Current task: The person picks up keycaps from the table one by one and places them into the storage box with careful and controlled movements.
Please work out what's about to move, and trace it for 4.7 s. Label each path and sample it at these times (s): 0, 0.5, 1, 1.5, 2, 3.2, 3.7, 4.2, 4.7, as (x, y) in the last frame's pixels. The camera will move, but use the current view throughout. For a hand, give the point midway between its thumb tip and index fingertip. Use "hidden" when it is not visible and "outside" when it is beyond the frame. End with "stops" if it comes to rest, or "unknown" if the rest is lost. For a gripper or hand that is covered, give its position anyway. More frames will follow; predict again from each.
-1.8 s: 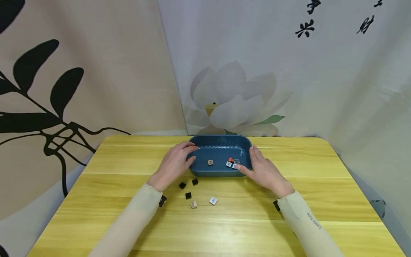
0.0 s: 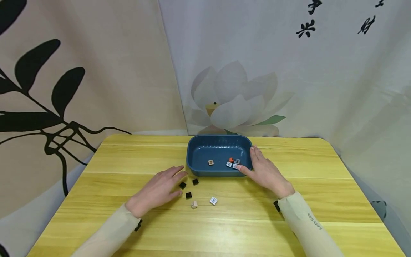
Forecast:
black keycap: (183, 186) (183, 188) (181, 188) (180, 188) (179, 187) (194, 165) (201, 158) (204, 156) (208, 154)
left hand: (181, 183) (182, 190) (179, 190) (178, 189) (177, 188) (191, 166) (199, 158) (201, 156) (205, 154)

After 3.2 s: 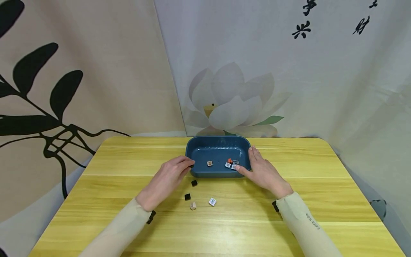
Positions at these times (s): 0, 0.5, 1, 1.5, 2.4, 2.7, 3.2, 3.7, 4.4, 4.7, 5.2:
black keycap: (192, 166) (200, 159) (202, 157) (206, 155) hidden hidden (205, 157) stops
left hand: (190, 167) (197, 159) (200, 157) (204, 155) (204, 155) (206, 153) (199, 157) (200, 174) (203, 200) (204, 208) (198, 210)

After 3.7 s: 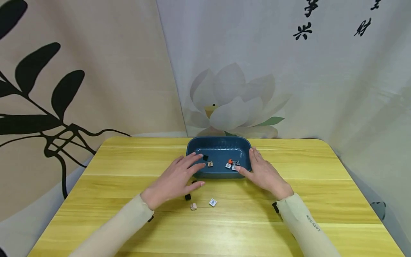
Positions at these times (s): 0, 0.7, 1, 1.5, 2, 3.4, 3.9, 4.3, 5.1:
pale pink keycap: (193, 206) (193, 206) hidden hidden hidden (193, 195) (199, 179) (204, 165) (217, 157)
left hand: (201, 174) (203, 201) (204, 209) (198, 210) (192, 208) (195, 200) (195, 184) (201, 170) (215, 158)

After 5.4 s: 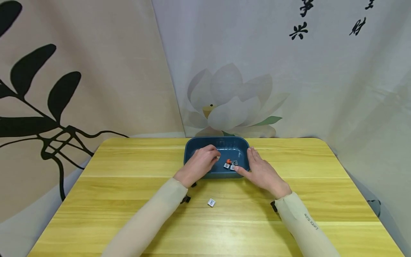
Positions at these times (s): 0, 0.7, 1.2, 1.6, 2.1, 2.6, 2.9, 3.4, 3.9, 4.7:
left hand: (216, 158) (217, 160) (218, 161) (219, 158) (220, 166) (218, 180) (219, 188) (220, 200) (218, 208) (207, 208)

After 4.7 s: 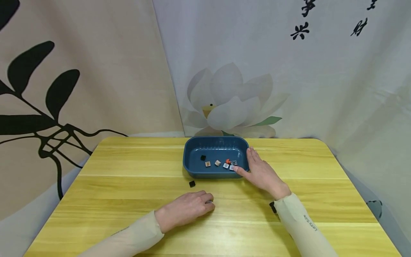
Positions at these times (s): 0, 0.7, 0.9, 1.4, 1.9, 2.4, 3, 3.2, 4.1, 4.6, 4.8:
white keycap: (209, 202) (208, 199) (208, 193) (209, 184) (209, 174) hidden hidden hidden (215, 165) stops
left hand: (206, 208) (205, 204) (206, 199) (206, 190) (205, 180) (205, 167) (211, 162) (212, 162) (214, 165) (212, 160) (211, 160)

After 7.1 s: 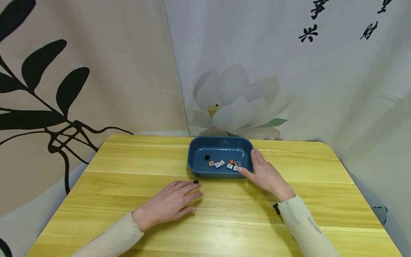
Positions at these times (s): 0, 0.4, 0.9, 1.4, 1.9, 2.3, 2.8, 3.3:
left hand: (196, 201) (191, 202) (188, 203) (187, 201) (193, 194) (198, 184) (204, 171) (206, 162)

